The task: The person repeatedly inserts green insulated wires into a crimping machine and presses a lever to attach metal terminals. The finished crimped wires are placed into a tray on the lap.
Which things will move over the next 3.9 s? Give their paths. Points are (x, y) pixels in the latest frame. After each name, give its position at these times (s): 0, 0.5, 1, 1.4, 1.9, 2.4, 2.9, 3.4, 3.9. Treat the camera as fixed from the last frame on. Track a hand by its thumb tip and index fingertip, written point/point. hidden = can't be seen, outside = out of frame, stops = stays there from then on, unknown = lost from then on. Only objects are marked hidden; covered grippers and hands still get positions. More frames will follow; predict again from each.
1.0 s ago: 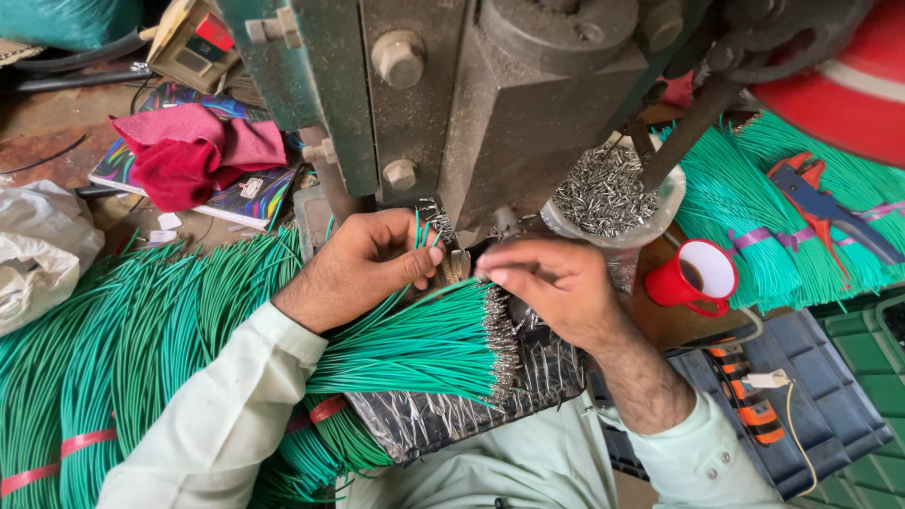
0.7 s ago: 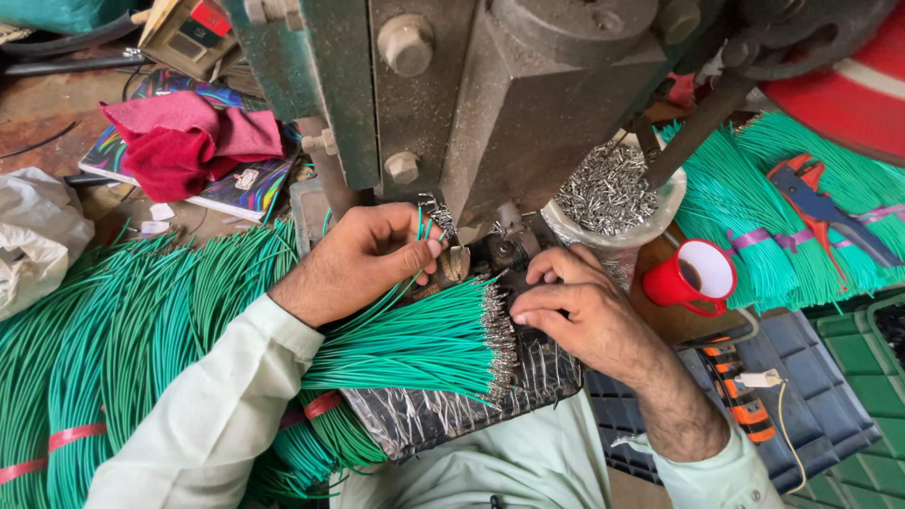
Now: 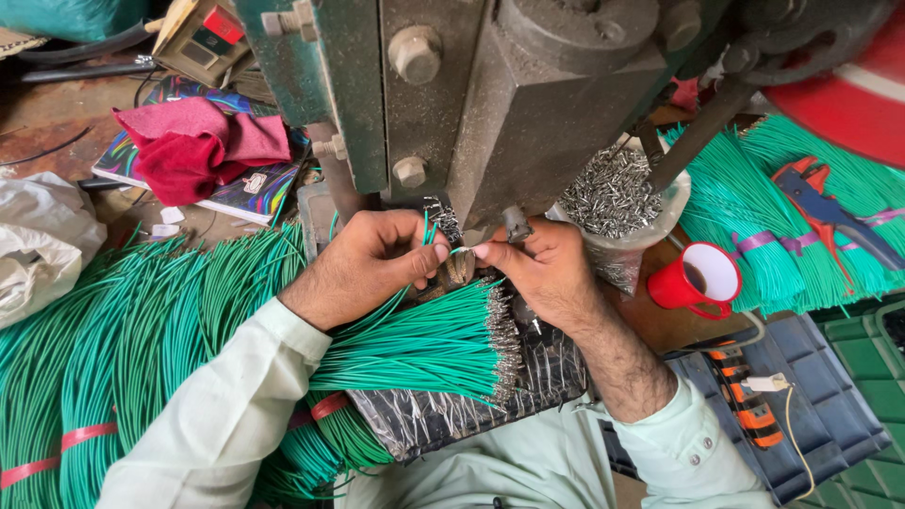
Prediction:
small bunch of green wires: (427, 240) (423, 235) (425, 238) (428, 242) (430, 248) (424, 244) (429, 240) (430, 238) (424, 279)
green insulated wire: (389, 303) (418, 307) hidden hidden hidden hidden hidden hidden hidden
green insulated wire: hidden hidden hidden hidden hidden hidden (390, 301) (408, 303) hidden
small metal terminal: (468, 249) (502, 280) hidden hidden hidden hidden hidden hidden hidden
small metal terminal: hidden hidden hidden (467, 249) (483, 268) (481, 269) (481, 269) hidden hidden
left hand: (443, 255)/(437, 265) (436, 247)/(437, 250) (438, 252)/(441, 255) (439, 255)/(442, 259) (442, 276)/(445, 262) (441, 262)/(432, 261) stops
right hand: (483, 250)/(485, 250) (523, 293)/(519, 282) (505, 251)/(497, 243) (482, 250)/(486, 253) (537, 308)/(530, 293) (529, 253)/(521, 246) (481, 249)/(486, 253) (527, 300)/(526, 291) (526, 243)/(517, 233)

